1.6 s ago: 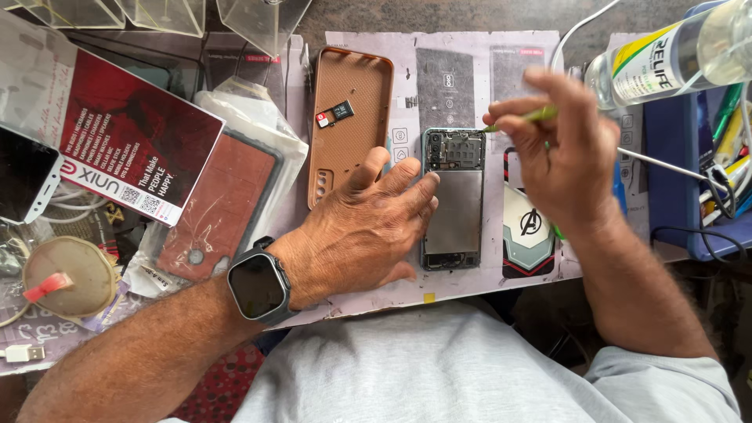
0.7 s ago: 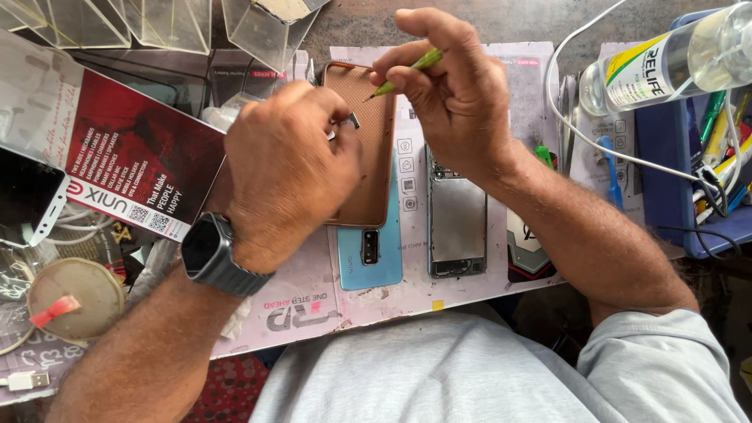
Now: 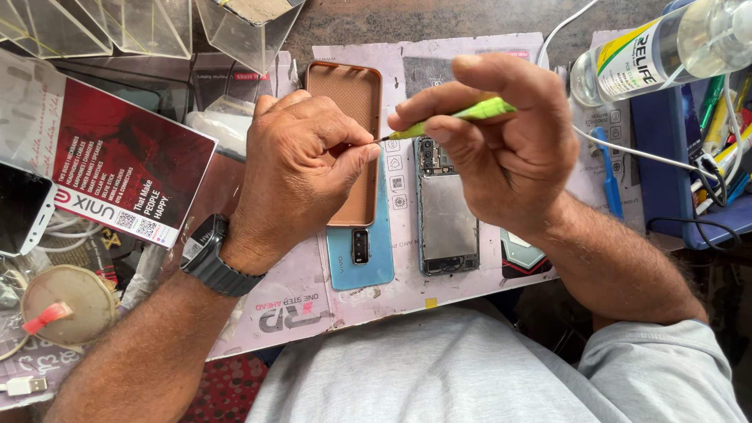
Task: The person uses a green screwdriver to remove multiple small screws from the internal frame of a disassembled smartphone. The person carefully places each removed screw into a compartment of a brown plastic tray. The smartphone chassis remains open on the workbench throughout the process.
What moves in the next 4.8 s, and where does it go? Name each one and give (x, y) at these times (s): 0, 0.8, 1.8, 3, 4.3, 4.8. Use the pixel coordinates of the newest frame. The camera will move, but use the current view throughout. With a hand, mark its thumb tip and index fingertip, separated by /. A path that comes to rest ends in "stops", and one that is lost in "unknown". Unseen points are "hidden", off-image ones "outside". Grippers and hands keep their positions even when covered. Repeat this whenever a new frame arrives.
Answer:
green screwdriver: (456, 118) (465, 133) (535, 155) (527, 147) (521, 150) (514, 143)
tiny screw: (377, 142) (382, 154) (456, 153) (470, 143) hidden hidden
left hand: (380, 151)/(370, 153) (398, 168)/(371, 163) (390, 250)/(409, 194) (388, 269)/(408, 219) (380, 269)/(407, 218) (380, 274)/(409, 215)
right hand: (441, 130)/(463, 64) (454, 146)/(484, 80) (529, 164)/(569, 115) (510, 150)/(539, 117) (497, 148)/(519, 114) (495, 140)/(507, 111)

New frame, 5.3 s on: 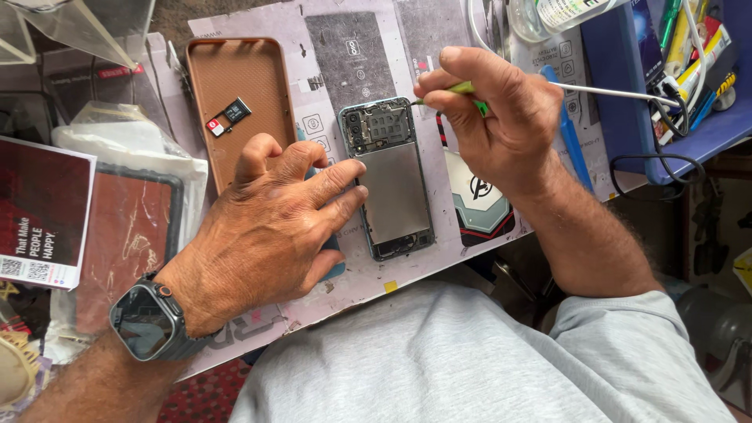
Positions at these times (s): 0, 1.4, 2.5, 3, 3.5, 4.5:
green screwdriver: (456, 90) (454, 100) (445, 86) (364, 116) (297, 93) (350, 122)
left hand: (335, 262)/(354, 194) (334, 256)/(352, 195) (352, 259)/(346, 188) (97, 113)/(97, 166) (144, 119)/(120, 154) (290, 176)/(290, 170)
right hand: (435, 95)/(449, 59) (472, 89)/(471, 86) (464, 124)/(425, 86) (334, 139)/(329, 112) (290, 108)/(283, 41) (342, 138)/(378, 43)

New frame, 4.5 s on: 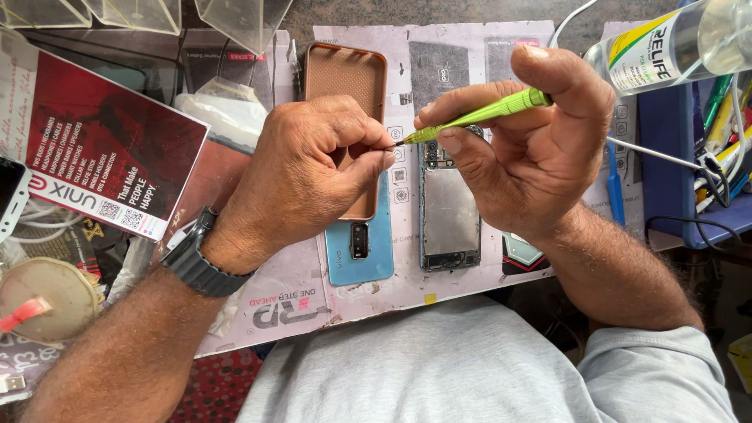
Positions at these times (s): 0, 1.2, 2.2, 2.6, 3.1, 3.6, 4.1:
green screwdriver: (476, 116) (496, 157) (543, 163) (534, 162) (531, 162) stops
tiny screw: (391, 147) (396, 169) (472, 157) (470, 156) (474, 156) hidden hidden
left hand: (394, 157)/(394, 152) (405, 172)/(391, 170) (385, 265)/(414, 206) (388, 270)/(413, 208) (389, 267)/(413, 207) (383, 264)/(413, 204) (382, 264)/(413, 204)
right hand: (453, 131)/(536, 55) (470, 167)/(550, 104) (525, 168)/(593, 139) (515, 164)/(580, 141) (513, 166)/(573, 140) (501, 165)/(531, 135) (507, 170)/(535, 139)

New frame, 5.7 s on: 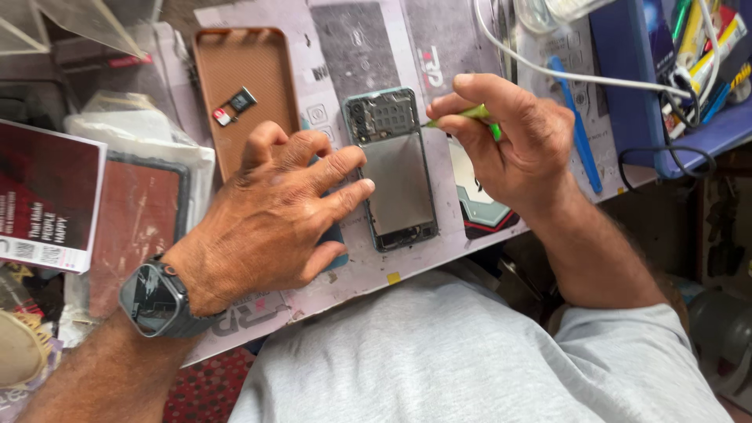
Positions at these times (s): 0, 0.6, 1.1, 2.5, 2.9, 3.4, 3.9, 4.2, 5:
green screwdriver: (463, 116) (303, 94) (283, 128) (371, 108) (382, 118) (379, 131) stops
left hand: (336, 253)/(363, 190) (150, 82)/(151, 104) (144, 80)/(150, 106) (307, 160)/(307, 151) (311, 160)/(302, 157) (315, 158)/(301, 153) (317, 158)/(299, 153) (320, 162)/(300, 152) (317, 156)/(299, 158)
right hand: (443, 121)/(457, 85) (296, 107)/(289, 43) (273, 135)/(256, 80) (359, 125)/(381, 33) (374, 135)/(405, 42) (359, 142)/(393, 63) (367, 141)/(402, 60) stops

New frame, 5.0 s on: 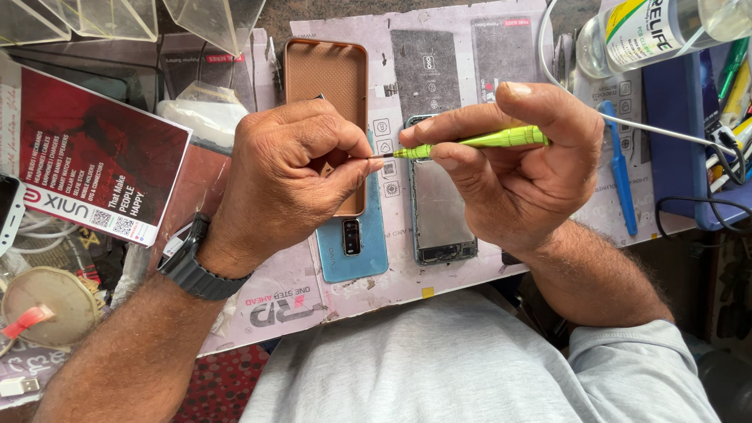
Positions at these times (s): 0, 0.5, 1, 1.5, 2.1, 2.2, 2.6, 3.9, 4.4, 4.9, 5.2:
green screwdriver: (472, 143) (475, 148) (474, 153) (475, 151) (471, 154) (467, 162) (467, 159) (530, 141) (522, 159) (509, 159) (507, 158)
tiny screw: (370, 157) (374, 158) (370, 168) (372, 165) (370, 165) (368, 165) (369, 166) (452, 143) (449, 158) (441, 157) (441, 156)
left hand: (383, 161)/(368, 160) (383, 159)/(367, 161) (387, 166)/(363, 166) (387, 168)/(364, 168) (388, 168)/(362, 168) (387, 165)/(361, 167) (386, 162)/(359, 167) (394, 267)/(407, 199) stops
right hand: (448, 153)/(509, 83) (456, 157)/(515, 93) (460, 162)/(515, 87) (459, 159)/(523, 90) (449, 162)/(512, 95) (446, 172)/(504, 109) (447, 170)/(511, 107) (522, 144)/(573, 104) (514, 165)/(560, 125) (497, 165)/(539, 123) (495, 164)/(535, 126)

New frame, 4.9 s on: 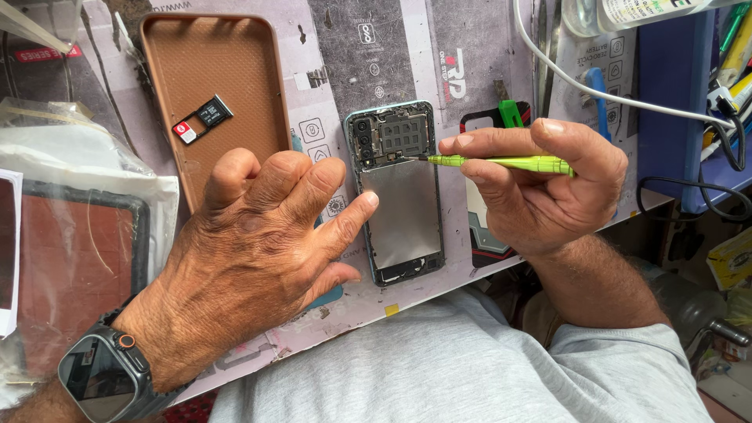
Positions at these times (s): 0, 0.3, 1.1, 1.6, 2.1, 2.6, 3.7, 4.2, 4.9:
green screwdriver: (498, 163) (495, 162) (493, 170) (491, 168) (489, 168) (488, 170) (483, 179) (459, 186) (450, 187)
right hand: (481, 167)/(546, 117) (478, 166)/(540, 120) (472, 173)/(539, 126) (471, 172)/(535, 130) (469, 169)/(532, 127) (469, 171)/(532, 129) (468, 188)/(519, 138) (448, 195)/(468, 169) (449, 190)/(463, 167)

